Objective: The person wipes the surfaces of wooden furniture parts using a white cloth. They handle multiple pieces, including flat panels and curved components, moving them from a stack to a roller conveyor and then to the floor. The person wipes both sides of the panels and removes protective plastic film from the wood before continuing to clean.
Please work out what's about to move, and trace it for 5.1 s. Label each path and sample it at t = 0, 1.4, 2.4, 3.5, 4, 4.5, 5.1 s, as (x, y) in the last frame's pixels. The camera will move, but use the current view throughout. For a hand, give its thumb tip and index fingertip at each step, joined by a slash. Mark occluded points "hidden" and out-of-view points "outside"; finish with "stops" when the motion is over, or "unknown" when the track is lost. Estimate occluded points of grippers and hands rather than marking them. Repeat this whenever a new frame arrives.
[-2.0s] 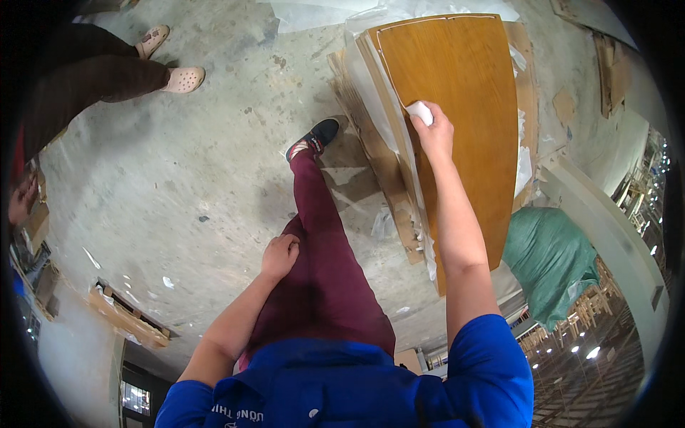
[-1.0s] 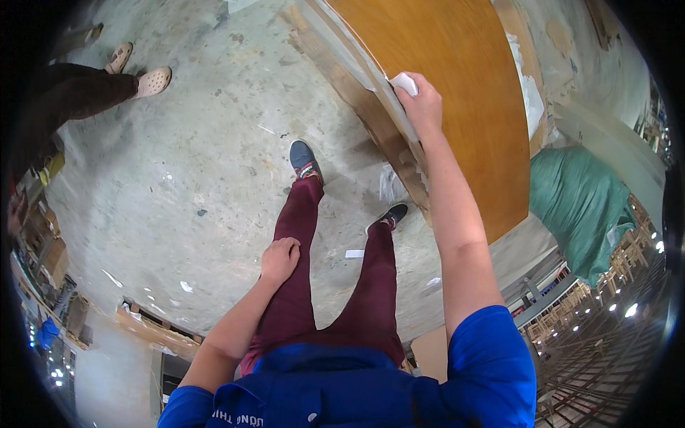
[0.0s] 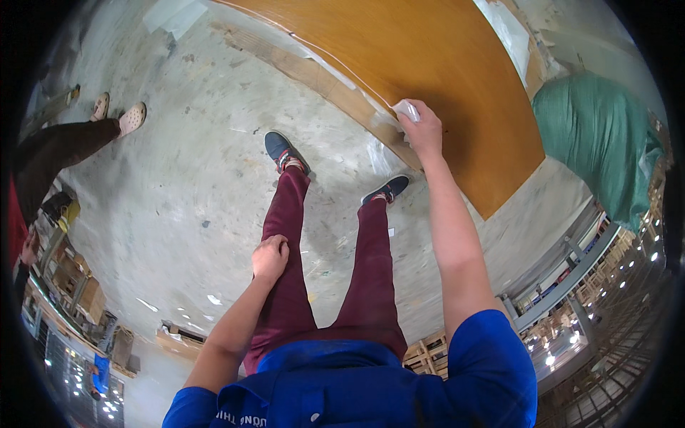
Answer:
small white glue squeeze bottle: (407, 110) (460, 181) (484, 222) (493, 221) (518, 199) (519, 193) (543, 173)
left hand: (285, 243)/(285, 241) (292, 243)/(289, 240) (320, 253)/(315, 250) (358, 261)/(354, 260) (398, 262)/(395, 260) (489, 158)/(494, 121) (491, 161)/(492, 122)
right hand: (400, 113)/(406, 102) (455, 180)/(462, 173) (481, 221)/(488, 217) (491, 219)/(496, 216) (516, 198)/(520, 195) (518, 192)/(522, 189) (542, 171)/(546, 168)

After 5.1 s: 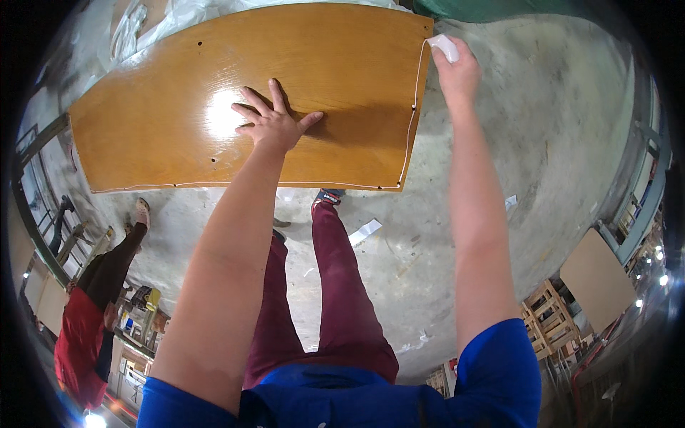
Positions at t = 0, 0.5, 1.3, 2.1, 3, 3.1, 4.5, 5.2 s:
small white glue squeeze bottle: (444, 47) (448, 32) (212, 35) (214, 93) (224, 166) (224, 169) (282, 400) (224, 394)
left hand: (319, 115)/(269, 81) (323, 114)/(275, 81) (263, 298)/(258, 287) (269, 303)/(266, 294) (264, 302)/(262, 294) (263, 301)/(261, 293) (216, 319)/(214, 307) (251, 343)/(247, 333)
right hand: (434, 46)/(442, 36) (437, 29)/(449, 21) (202, 45)/(213, 24) (208, 101)/(212, 83) (221, 172)/(220, 157) (221, 172)/(220, 156) (293, 410)/(239, 402) (215, 397)/(201, 389)

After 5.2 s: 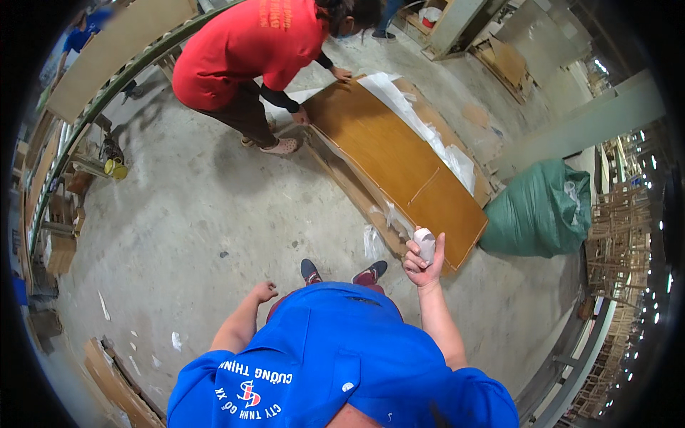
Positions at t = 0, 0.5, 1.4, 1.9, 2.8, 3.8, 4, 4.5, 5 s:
small white glue squeeze bottle: (425, 244) (430, 259) (421, 253) (456, 279) (468, 268) (412, 204) (415, 199) (422, 151) (395, 107)
left hand: (281, 293)/(278, 284) (290, 267)/(291, 254) (283, 282)/(282, 268) (313, 298)/(311, 287) (311, 309)/(309, 298) (279, 289)/(276, 279) (274, 264)/(275, 255) (289, 164)/(293, 159) (248, 112)/(254, 113)
right hand: (443, 232)/(416, 227) (450, 251)/(426, 242) (441, 243)/(416, 236) (472, 271)/(454, 263) (482, 262)/(468, 253) (431, 195)/(407, 188) (432, 189)/(410, 179) (436, 148)/(418, 136) (412, 108)/(395, 94)

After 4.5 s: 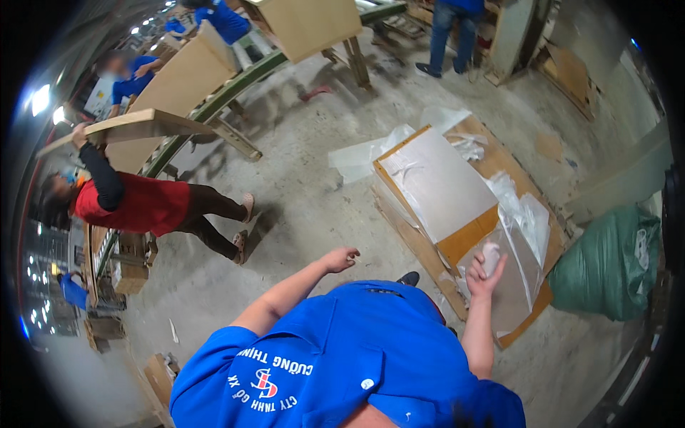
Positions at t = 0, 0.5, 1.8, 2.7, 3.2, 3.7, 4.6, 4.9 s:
small white glue squeeze bottle: (490, 258) (465, 199) (463, 174) (458, 171) (458, 171) (443, 184) (423, 231) (441, 274)
bunch of white protective wrapping sheets: (362, 158) (362, 158) (372, 168) (402, 143) (367, 152) (401, 144) (399, 157) (401, 166)
left hand: (352, 265)/(357, 256) (309, 197)/(316, 195) (392, 148)/(388, 140) (431, 145)/(429, 141) (370, 156)/(370, 156) (435, 131)/(426, 126) (398, 190)/(408, 180) (401, 201)/(402, 200)
right hand: (506, 253)/(488, 239) (483, 199)/(464, 182) (469, 175)/(464, 167) (467, 174)/(461, 165) (469, 176)/(460, 163) (454, 186)/(445, 174) (434, 239)/(430, 222) (451, 277)/(446, 264)

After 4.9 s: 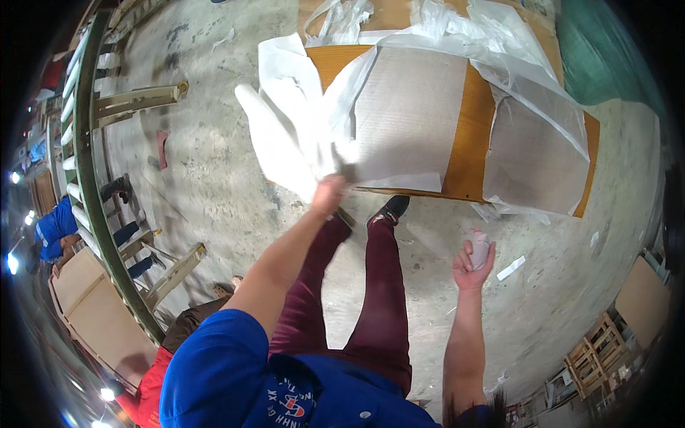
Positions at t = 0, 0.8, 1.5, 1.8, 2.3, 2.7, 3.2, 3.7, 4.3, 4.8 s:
small white glue squeeze bottle: (478, 248) (468, 281) (558, 255) (567, 251) (570, 299) (582, 309) (635, 299) (659, 238) hidden hidden
bunch of white protective wrapping sheets: (300, 128) (337, 127) (524, 82) (558, 125) (529, 197) (438, 281) (498, 321) hidden hidden hidden
left hand: (348, 189)/(347, 186) (323, 119)/(318, 112) (499, 97)/(495, 77) (541, 143)/(538, 137) (490, 184)/(486, 148) (414, 277)/(405, 262) (461, 337)/(457, 318) unknown
right hand: (493, 242)/(475, 228) (481, 273)/(470, 259) (563, 250)/(555, 238) (574, 248)/(569, 235) (578, 297)/(575, 281) (589, 308)/(589, 295) (638, 300)/(641, 288) (663, 238)/(664, 227) unknown

